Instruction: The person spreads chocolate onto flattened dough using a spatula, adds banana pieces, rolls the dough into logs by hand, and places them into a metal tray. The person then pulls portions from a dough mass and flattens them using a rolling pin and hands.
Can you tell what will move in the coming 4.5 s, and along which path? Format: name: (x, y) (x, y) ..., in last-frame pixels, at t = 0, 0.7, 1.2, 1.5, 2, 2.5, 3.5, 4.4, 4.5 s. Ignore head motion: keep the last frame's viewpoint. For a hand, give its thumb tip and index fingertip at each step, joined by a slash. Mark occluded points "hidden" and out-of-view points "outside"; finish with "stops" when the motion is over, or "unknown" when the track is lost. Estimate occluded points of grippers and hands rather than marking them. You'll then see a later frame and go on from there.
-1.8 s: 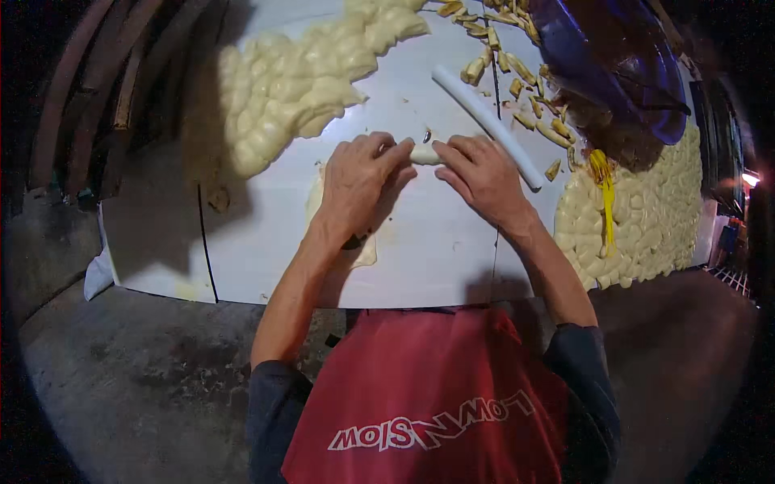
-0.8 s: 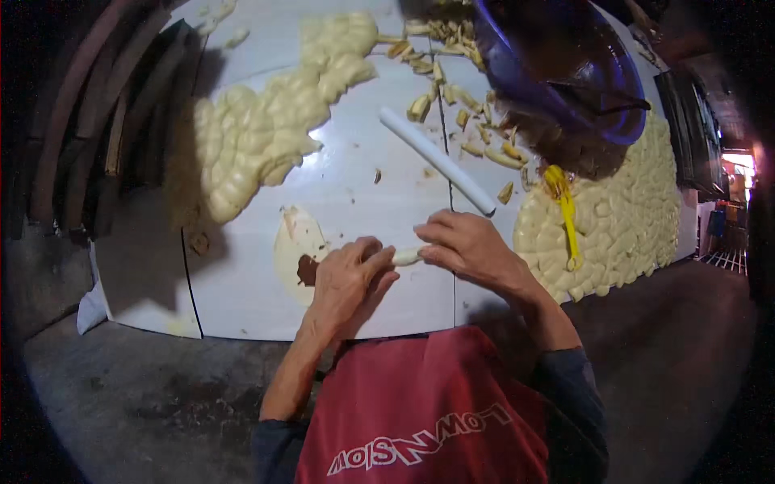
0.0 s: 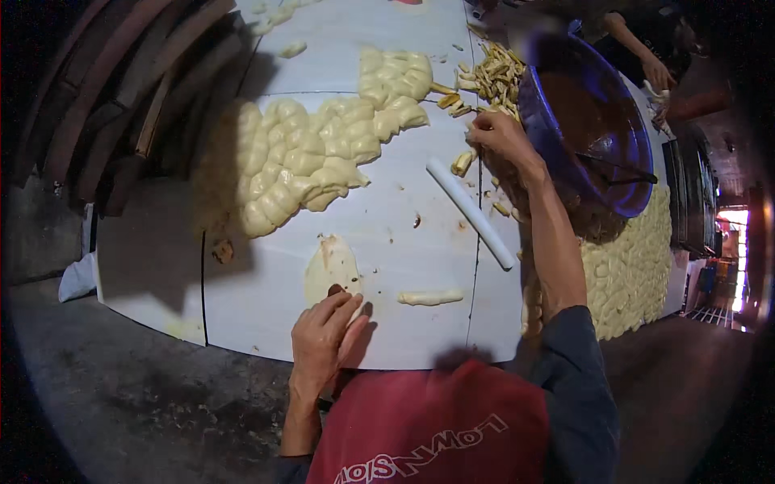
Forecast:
banana piece: hidden (462, 110) (443, 142) (349, 303) (344, 305) hidden hidden hidden hidden
left hand: (361, 319)/(357, 299) (295, 314)/(287, 304) (299, 309)/(294, 301) (325, 324)/(313, 312) (339, 336)/(338, 323) (319, 304)/(319, 298) (327, 307)/(333, 290) (319, 287)/(320, 275) (319, 285)/(320, 274)
right hand: (471, 132)/(476, 128) (464, 112)/(471, 107) (445, 149)/(447, 141) (364, 304)/(364, 294) (360, 311)/(358, 304) (373, 303)/(373, 293) (360, 302)/(356, 288) (364, 283)/(364, 269) (367, 281)/(364, 267)

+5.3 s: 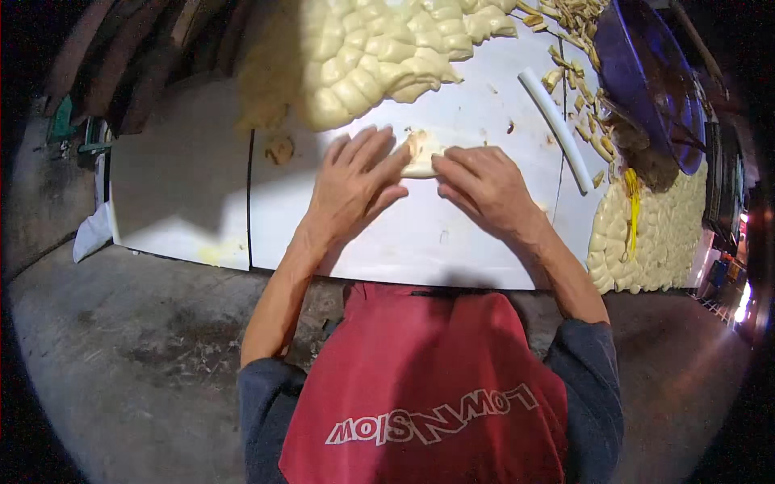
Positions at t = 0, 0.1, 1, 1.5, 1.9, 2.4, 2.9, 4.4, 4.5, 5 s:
filled dough piece: (530, 213) (530, 213) (530, 213) (530, 213) (530, 213) (530, 213) (544, 202) hidden hidden hidden
dough piece with chocolate filling: (420, 159) (420, 158) (418, 145) (413, 128) (419, 127) (523, 183) (520, 191) hidden hidden hidden
left hand: (397, 181)/(405, 145) (397, 182)/(405, 154) (401, 159)/(402, 137) (394, 131)/(387, 115) (396, 134)/(394, 121) (494, 190)/(500, 176) (490, 199)/(496, 186) unknown
right hand: (445, 183)/(440, 159) (447, 184)/(442, 165) (443, 157)/(435, 136) (437, 133)/(437, 115) (443, 134)/(444, 123) (542, 190)/(538, 177) (534, 207)/(537, 192) unknown

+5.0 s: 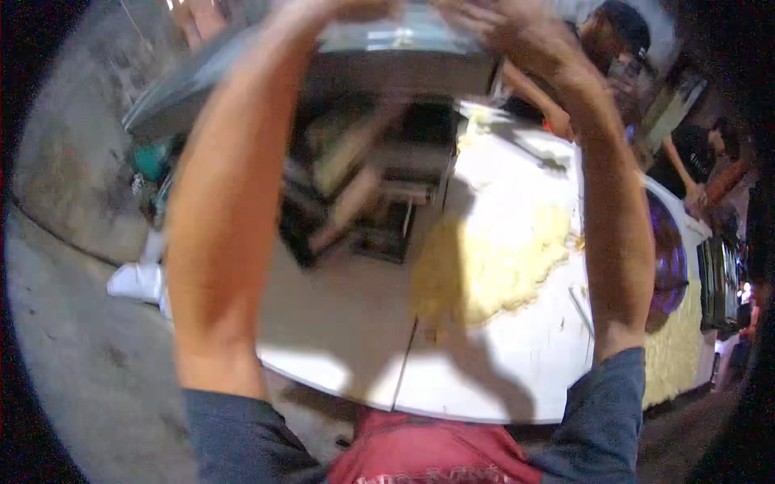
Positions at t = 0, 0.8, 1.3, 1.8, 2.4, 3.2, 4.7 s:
plain dough portion: hidden hidden hidden hidden (563, 248) (542, 363) (512, 377)
left hand: (388, 16)/(393, 17) (256, 327)/(252, 313) (327, 348)/(328, 332) (481, 367)/(481, 350) (546, 267)/(552, 250) (532, 302)/(537, 287) (503, 407)/(499, 373)
right hand: (478, 24)/(470, 16) (431, 396)/(431, 369) (477, 394)/(502, 360) (522, 362)/(540, 334) (552, 249)/(557, 246) (528, 367)/(528, 351) (497, 410)/(501, 378)

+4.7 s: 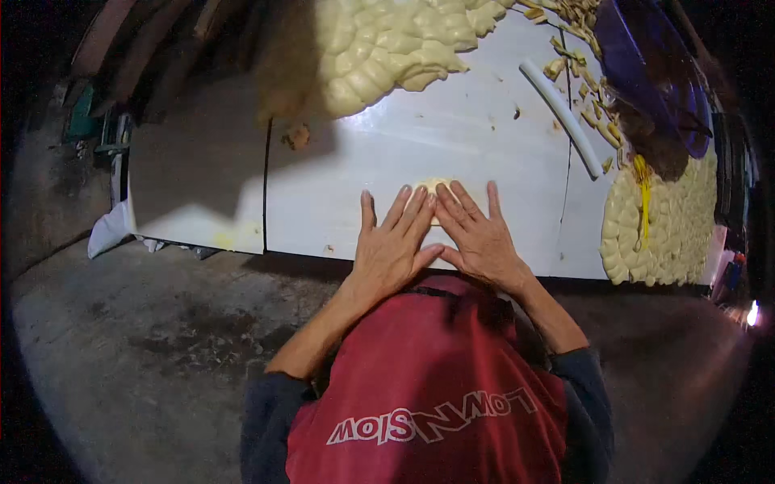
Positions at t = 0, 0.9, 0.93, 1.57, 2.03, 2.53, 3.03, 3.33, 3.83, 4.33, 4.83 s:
white rolling pin: (563, 117) (444, 203) (442, 202) (444, 153) (436, 212) (427, 204) (423, 137) (543, 120) stops
plain dough portion: hidden hidden hidden hidden hidden hidden hidden hidden (485, 16) (537, 112) (533, 178)
left hand: (440, 248)/(425, 193) (416, 218)/(400, 178) (415, 213)/(398, 173) (428, 133)/(405, 73) (410, 195)/(400, 154) (407, 207)/(382, 169) (392, 86)/(366, 44) (398, 103)/(394, 77) (465, 46)/(469, 12) (467, 38)/(471, 10) (489, 196)/(498, 166)
right hand: (431, 252)/(430, 201) (469, 216)/(473, 178) (466, 212)/(472, 173) (462, 182)/(463, 145) (455, 222)/(456, 179) (448, 204)/(451, 165) (451, 151)/(443, 119) (540, 134)/(551, 118) (476, 31)/(487, 36) (535, 129)/(543, 122) (512, 186)/(529, 158)

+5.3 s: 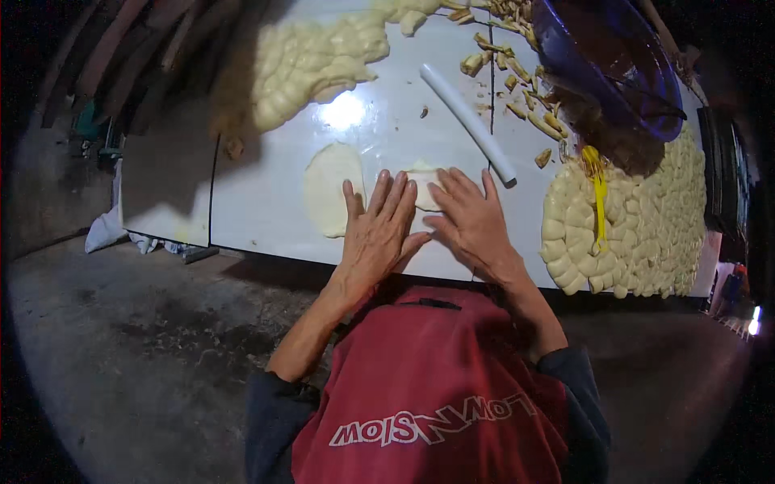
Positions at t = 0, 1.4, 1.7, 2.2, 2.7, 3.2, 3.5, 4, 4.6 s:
white rolling pin: (470, 123) (436, 175) (442, 212) (429, 199) (413, 147) (519, 141) stops
left hand: (426, 236)/(413, 182) (425, 145)/(412, 97) (426, 207)/(408, 162) (417, 198)/(392, 158) (383, 97)/(362, 64) (436, 195)/(421, 139) (434, 198)/(407, 144) (438, 196)/(404, 144) (415, 220)/(389, 170)
right hand: (425, 220)/(439, 174) (452, 180)/(454, 147) (451, 223)/(453, 182) (447, 198)/(449, 162) (441, 171)/(435, 140) (417, 192)/(428, 137) (420, 182)/(433, 135) (446, 136)/(437, 115) (557, 160)/(583, 133)

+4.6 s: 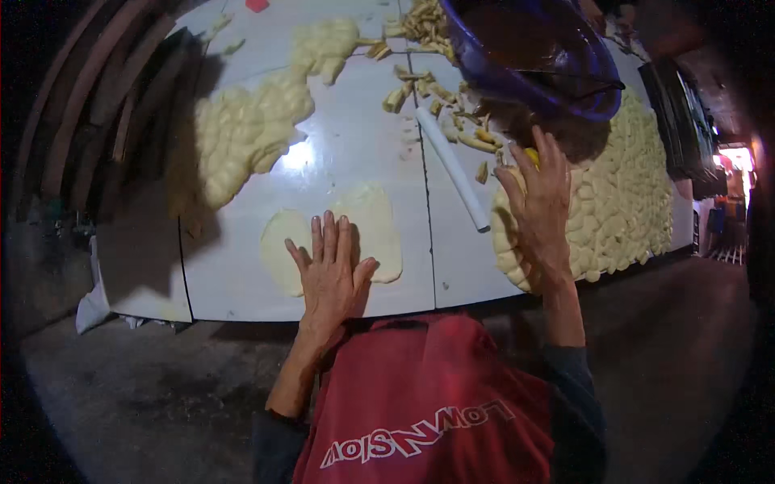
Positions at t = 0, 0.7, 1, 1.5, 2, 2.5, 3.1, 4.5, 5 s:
yellow spatula: (530, 157) (530, 157) (551, 188) (552, 68) (532, 71) (531, 73) (399, 232) (543, 55) (533, 74)
left hand: (375, 260)/(341, 219) (387, 316)/(366, 274) (393, 307)/(386, 267) (391, 306)/(391, 273) (391, 303)/(387, 272) (393, 302)/(380, 280) (402, 296)/(389, 277) (382, 297)/(379, 285) (383, 295)/(379, 283)
right hand: (498, 173)/(520, 139) (469, 214)/(478, 188) (541, 201)/(558, 186) (563, 78)/(564, 79) (536, 79)/(535, 83) (538, 75)/(533, 83) (419, 233)/(427, 221) (548, 70)/(548, 66) (539, 79)/(537, 85)

